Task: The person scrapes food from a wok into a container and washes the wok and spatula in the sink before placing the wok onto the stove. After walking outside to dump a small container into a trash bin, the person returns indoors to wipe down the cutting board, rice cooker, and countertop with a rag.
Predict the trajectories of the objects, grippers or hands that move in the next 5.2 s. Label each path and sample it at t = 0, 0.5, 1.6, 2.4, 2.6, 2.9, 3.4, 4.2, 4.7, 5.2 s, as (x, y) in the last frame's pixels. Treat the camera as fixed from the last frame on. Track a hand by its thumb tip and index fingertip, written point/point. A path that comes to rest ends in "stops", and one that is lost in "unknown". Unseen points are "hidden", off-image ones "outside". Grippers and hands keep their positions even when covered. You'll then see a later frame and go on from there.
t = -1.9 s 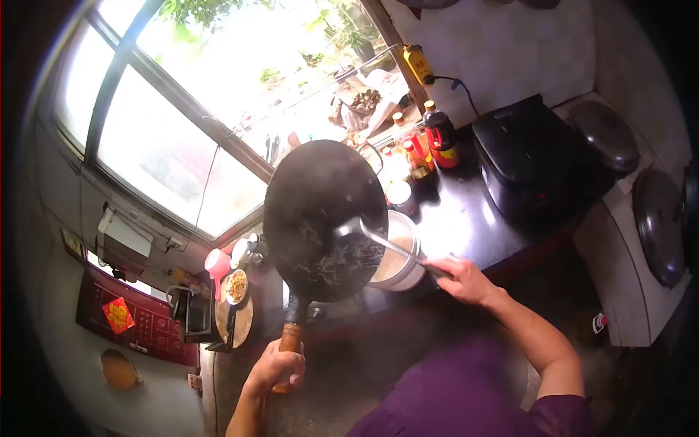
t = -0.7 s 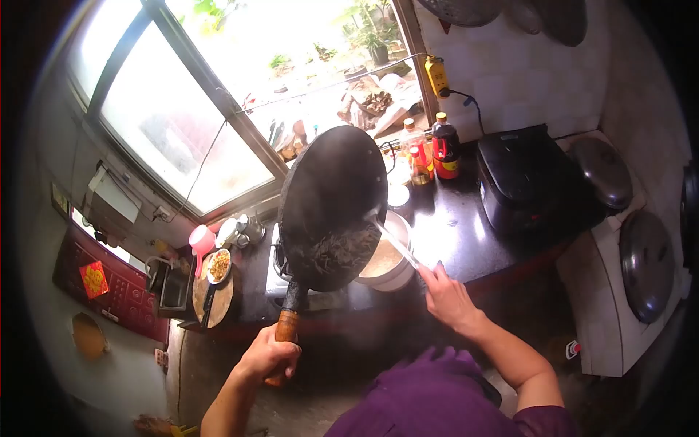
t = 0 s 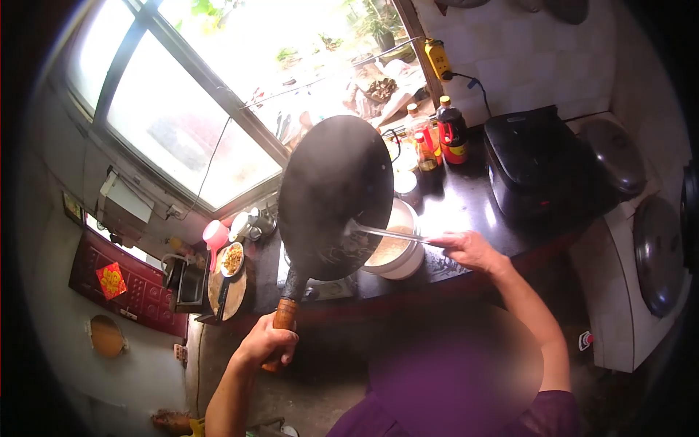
black wok with wooden handle: (335, 199) (338, 197) (336, 197) (332, 199) (328, 201) (323, 203) (304, 199) (288, 215) (280, 229) (273, 233)
metal spatula: (391, 234) (369, 212) (429, 211) (426, 224) (425, 228) (420, 228) (415, 234) (417, 230) (423, 230) (432, 224)
left hand: (295, 339)/(291, 331) (295, 337)/(290, 330) (297, 337)/(291, 328) (295, 338)/(290, 329) (293, 338)/(290, 330) (295, 338)/(294, 329) (295, 332)/(296, 322) (295, 350)/(297, 338) (294, 359)/(296, 346) (288, 363)/(291, 349)
right hand: (448, 255)/(432, 241) (428, 245)/(412, 227) (493, 201)/(476, 200) (480, 242)/(462, 234) (484, 242)/(467, 235) (490, 251)/(474, 239) (486, 254)/(470, 245) (486, 247)/(466, 240) (492, 258)/(478, 249) (483, 271)/(477, 250)

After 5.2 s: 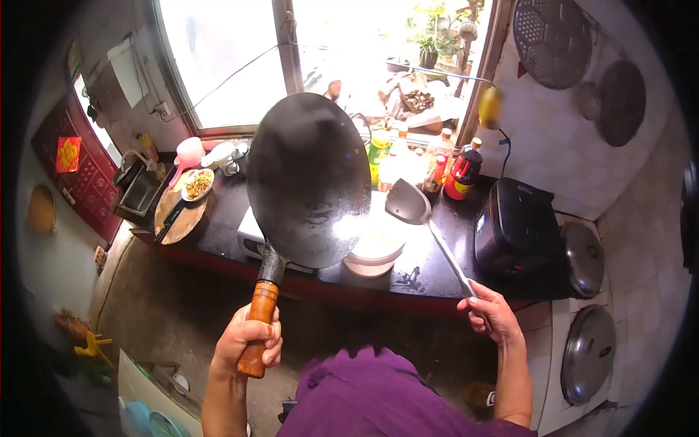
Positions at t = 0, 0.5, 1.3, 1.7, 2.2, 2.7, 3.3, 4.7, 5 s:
black wok with wooden handle: (308, 181) (317, 187) (327, 191) (297, 198) (190, 262) (148, 339) (113, 305) (109, 177) (116, 175)
metal spatula: (441, 243) (414, 263) (424, 266) (441, 237) (282, 252) (174, 281) (125, 236) (147, 196) hidden
left hand: (269, 331)/(274, 316) (276, 346)/(280, 331) (283, 355)/(286, 338) (249, 343)/(265, 330) (182, 387)/(196, 375) (169, 402)/(173, 392) (116, 338)/(120, 335) (93, 200)/(97, 199) (99, 196)/(102, 196)
right hand: (472, 300)/(468, 281) (449, 299)/(432, 283) (446, 306)/(437, 287) (475, 306)/(464, 276) (313, 292)/(300, 291) (196, 302)/(195, 294) (135, 250)/(134, 244) (148, 189)/(150, 188) (147, 178)/(150, 178)

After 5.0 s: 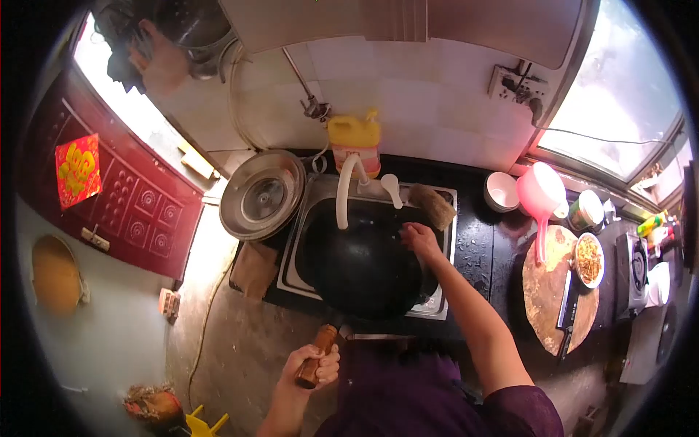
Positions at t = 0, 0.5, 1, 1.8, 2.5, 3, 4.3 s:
black wok with wooden handle: (360, 260) (352, 249) (357, 237) (375, 234) stops
brown dishcloth: (433, 205) (425, 198) (389, 253) (366, 269) (334, 225) (394, 245) (391, 280)
left hand: (315, 352)/(336, 349) (319, 315)/(329, 317) (334, 305)/(338, 306) (345, 300)/(344, 300) (337, 290)/(333, 292) (336, 288)/(332, 291) (330, 287)/(327, 289)
right hand: (407, 228)/(404, 225) (418, 209)/(421, 190) (392, 261)/(390, 243) (363, 262)/(363, 249) (331, 234)/(340, 220) (392, 258)/(392, 245) (406, 281)/(391, 274)

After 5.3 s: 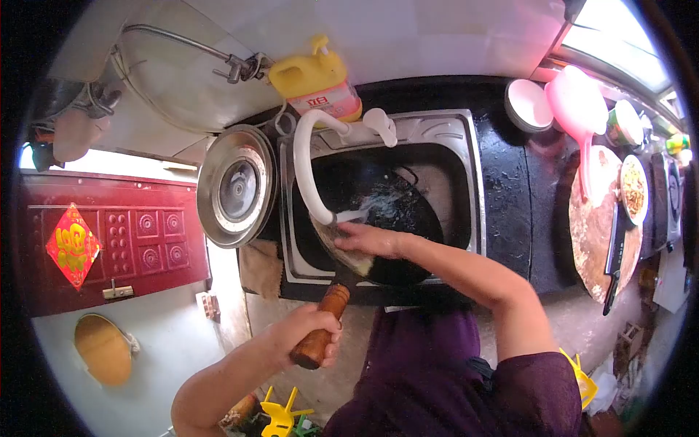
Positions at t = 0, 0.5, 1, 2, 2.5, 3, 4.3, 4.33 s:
black wok with wooden handle: (374, 224) (384, 220) (398, 223) (373, 234) (378, 243) (378, 245) (330, 256) (326, 257)
brown dishcloth: (349, 251) (400, 197) (423, 243) (396, 260) (367, 230) (293, 267) (363, 191) (366, 190)
left hand: (339, 328)/(337, 330) (351, 326)/(351, 326) (351, 327)/(348, 330) (336, 356)/(332, 351) (330, 401)/(328, 381) (348, 397)/(342, 380) (285, 427)/(290, 401) (285, 429)/(288, 402)
right hand: (335, 248)/(325, 227) (406, 210)/(398, 194) (444, 248)/(436, 241) (420, 269)/(394, 258) (391, 236)/(371, 229) (303, 270)/(293, 238) (389, 200)/(366, 184) (391, 197)/(367, 179)

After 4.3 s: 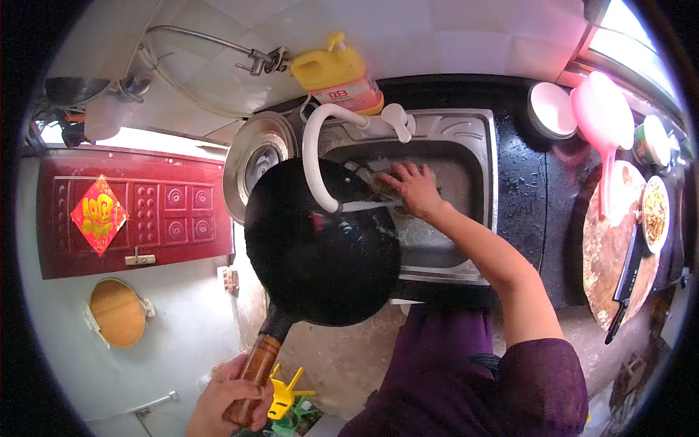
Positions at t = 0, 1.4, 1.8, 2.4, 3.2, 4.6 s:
black wok with wooden handle: (322, 243) (311, 390) outside hidden hidden hidden
brown dishcloth: (384, 182) (419, 188) stops
left hand: (257, 390)/(268, 369) outside outside unknown
right hand: (404, 191)/(382, 172) (299, 436)/(300, 436) outside unknown

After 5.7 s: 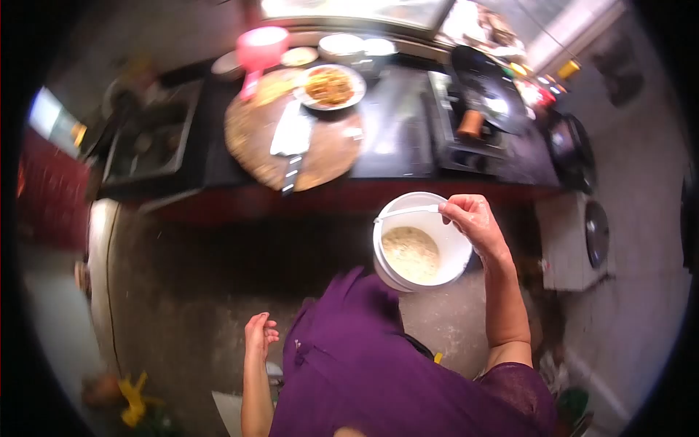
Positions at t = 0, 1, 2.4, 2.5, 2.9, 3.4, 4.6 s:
white plastic bucket: (421, 243) (62, 268) (32, 203) (33, 196) (40, 166) (62, 121) (109, 54)
left hand: (264, 314)/(267, 314) (83, 284)/(76, 275) (41, 212)/(37, 209) (40, 207)/(37, 203) unknown
right hand: (441, 209)/(446, 222) (56, 258)/(58, 262) unknown

